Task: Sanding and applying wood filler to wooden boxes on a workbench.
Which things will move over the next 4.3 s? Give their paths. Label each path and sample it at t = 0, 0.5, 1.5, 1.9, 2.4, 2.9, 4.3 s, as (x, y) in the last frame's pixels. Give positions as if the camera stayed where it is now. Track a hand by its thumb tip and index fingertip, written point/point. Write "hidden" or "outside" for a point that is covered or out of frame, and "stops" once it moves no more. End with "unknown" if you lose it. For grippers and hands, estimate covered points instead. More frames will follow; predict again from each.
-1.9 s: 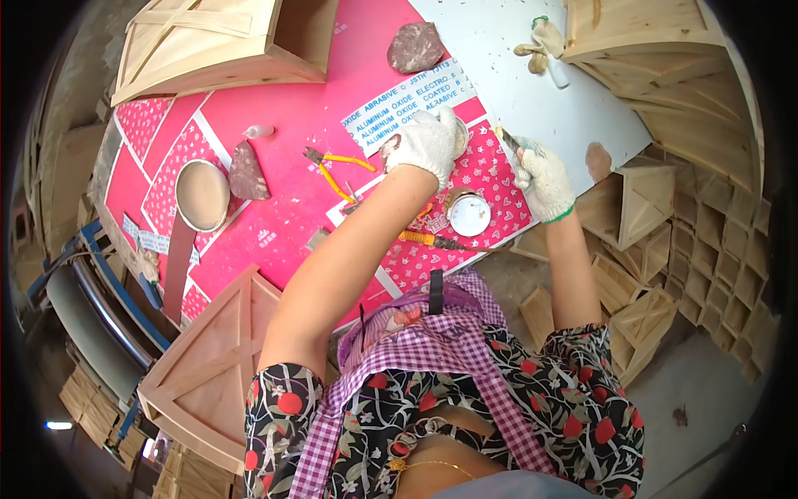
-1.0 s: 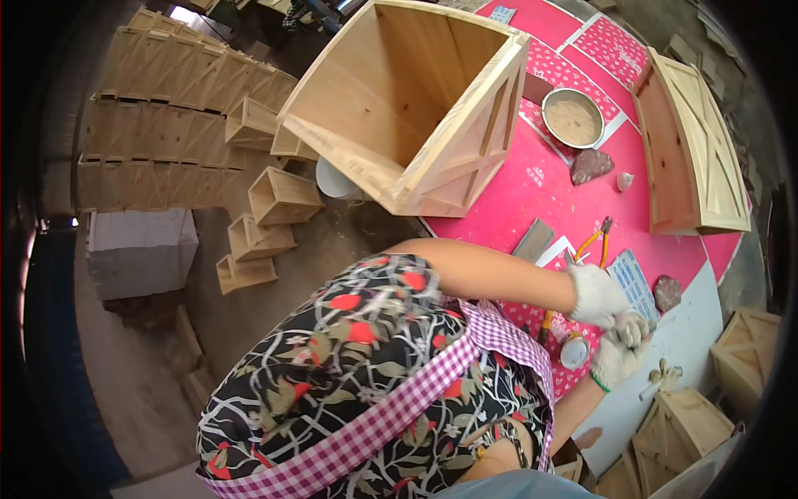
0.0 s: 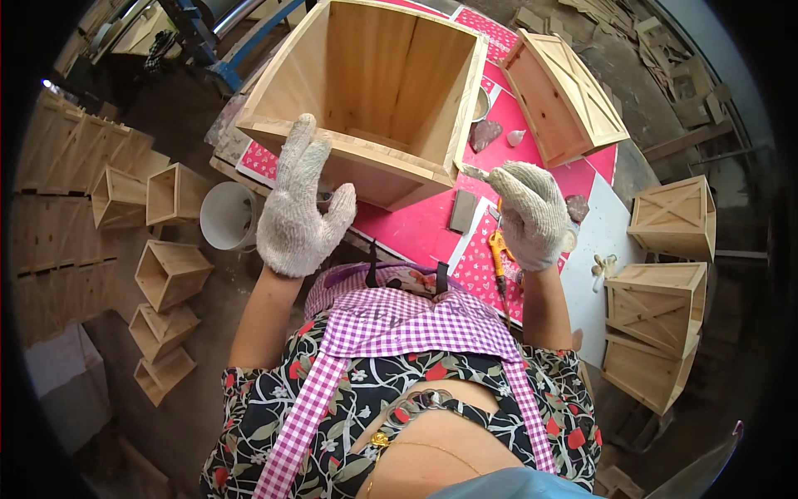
small metal putty blade: (476, 173) (471, 169) (455, 195) (477, 183) (476, 131) (484, 150) (469, 187)
right hand: (501, 196)/(493, 174) (500, 190)/(492, 169) (479, 193)/(473, 185) (498, 195)/(490, 185) (511, 157)/(501, 137) (512, 170)/(504, 150) (504, 188)/(491, 174)

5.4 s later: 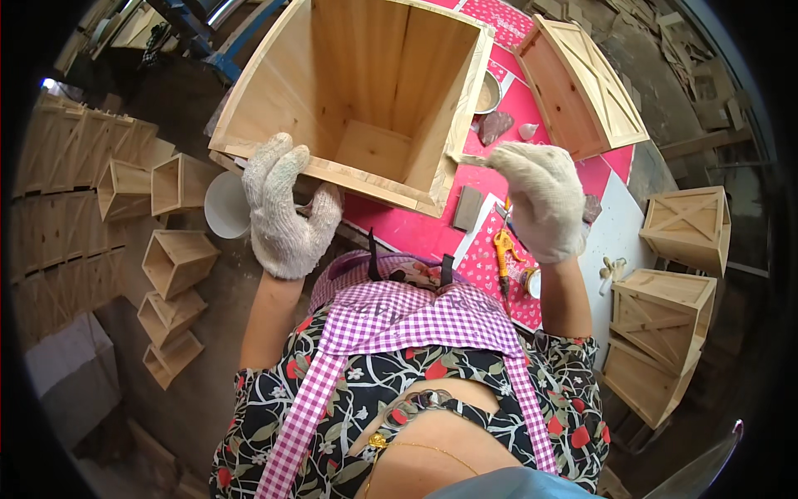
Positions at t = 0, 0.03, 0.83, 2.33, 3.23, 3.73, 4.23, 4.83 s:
small metal putty blade: (470, 160) (467, 161) (460, 180) (449, 209) (454, 212) (458, 209) (446, 230) (465, 208)
right hand: (506, 185)/(493, 163) (504, 184)/(490, 163) (496, 205)/(483, 181) (478, 238)/(463, 214) (487, 235)/(474, 208) (496, 237)/(481, 208) (487, 232)/(469, 213) (490, 228)/(479, 203)

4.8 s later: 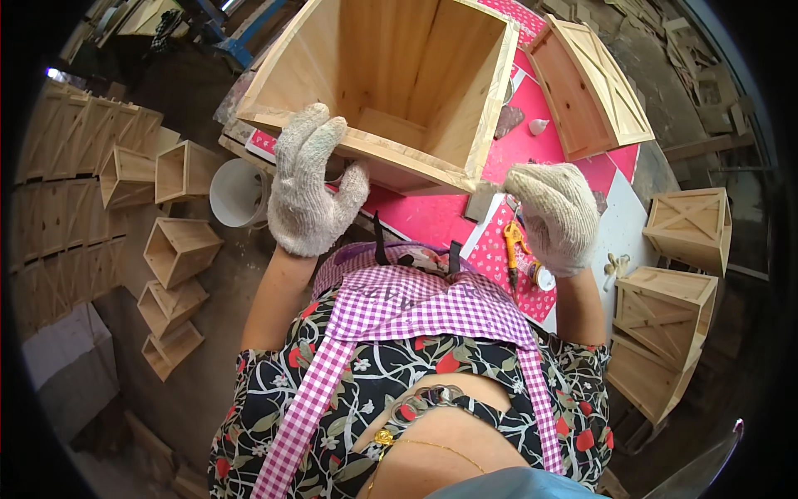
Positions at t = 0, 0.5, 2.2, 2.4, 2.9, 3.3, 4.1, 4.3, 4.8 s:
open wooden planter box: (385, 90) (407, 96) (534, 148) (532, 147) (533, 147) (535, 149) (534, 151) (535, 152) (540, 154)
small metal putty blade: (487, 188) (474, 215) (519, 250) (528, 260) (527, 261) (519, 258) (517, 271) (532, 265) (545, 261)
left hand: (351, 163)/(340, 122) (267, 143)/(239, 96) (474, 237)/(509, 184) (474, 236)/(507, 181) (475, 236)/(510, 182) (475, 239)/(511, 185) (475, 249)/(510, 191) (477, 248)/(512, 192) (481, 253)/(518, 196)
right hand: (511, 209)/(503, 183) (508, 240)/(499, 217) (525, 286)/(535, 264) (537, 286)/(547, 268) (530, 293)/(544, 271) (527, 296)/(536, 271) (526, 298)/(534, 274) (534, 294)/(544, 272) (539, 292)/(553, 270)

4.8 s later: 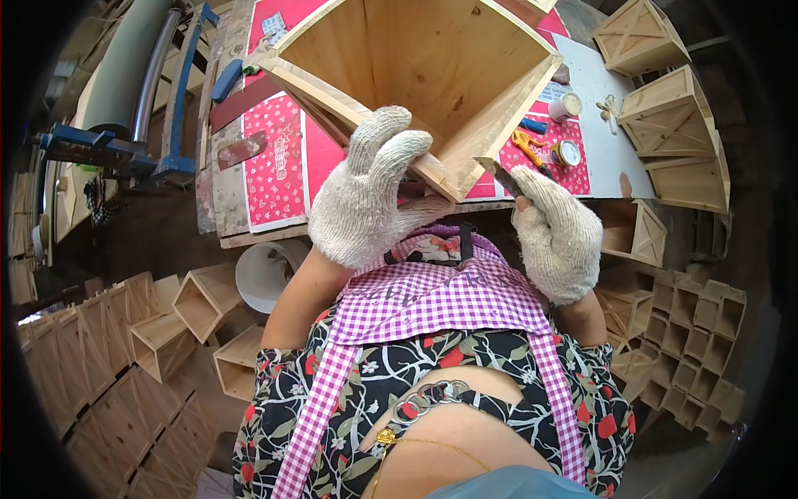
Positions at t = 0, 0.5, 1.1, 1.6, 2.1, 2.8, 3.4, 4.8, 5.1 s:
small metal putty blade: (500, 175) (458, 195) (458, 218) (456, 196) (472, 192) (461, 191) (460, 170) (488, 205) (488, 191)
left hand: (438, 210)/(422, 139) (440, 208)/(425, 139) (439, 203)/(423, 137) (440, 205)/(423, 136) (444, 201)/(429, 133) (446, 208)/(432, 137) (457, 220)/(430, 137) (398, 166)/(402, 101) (383, 150)/(386, 109)
right hand: (517, 208)/(512, 178) (504, 225)/(479, 193) (501, 236)/(483, 210) (507, 231)/(483, 193) (501, 205)/(480, 182) (508, 229)/(485, 197) (504, 188)/(485, 162) (513, 225)/(499, 200) (508, 207)/(490, 186)

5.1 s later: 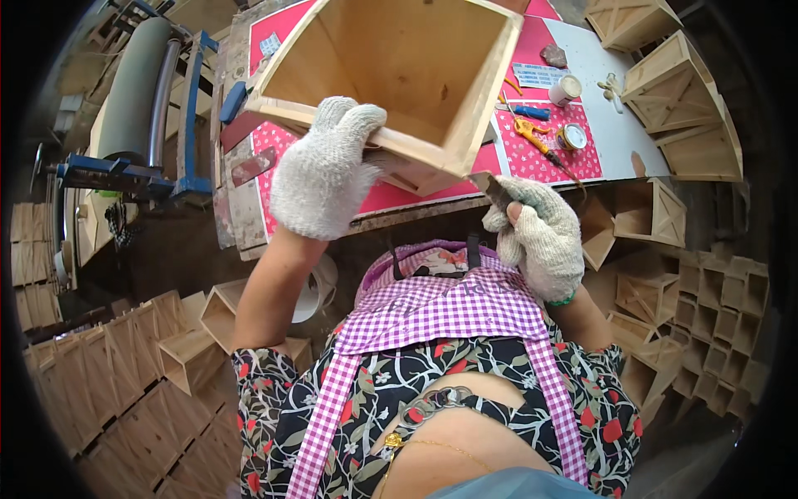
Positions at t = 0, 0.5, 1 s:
open wooden planter box: (393, 85) (381, 76) (413, 78)
small metal putty blade: (491, 190) (484, 185) (498, 205)
left hand: (383, 158)/(381, 118) (402, 162)/(385, 117) (435, 184)/(421, 125)
right hand: (513, 205)/(494, 185) (506, 221)/(506, 191) (518, 242)/(516, 209)

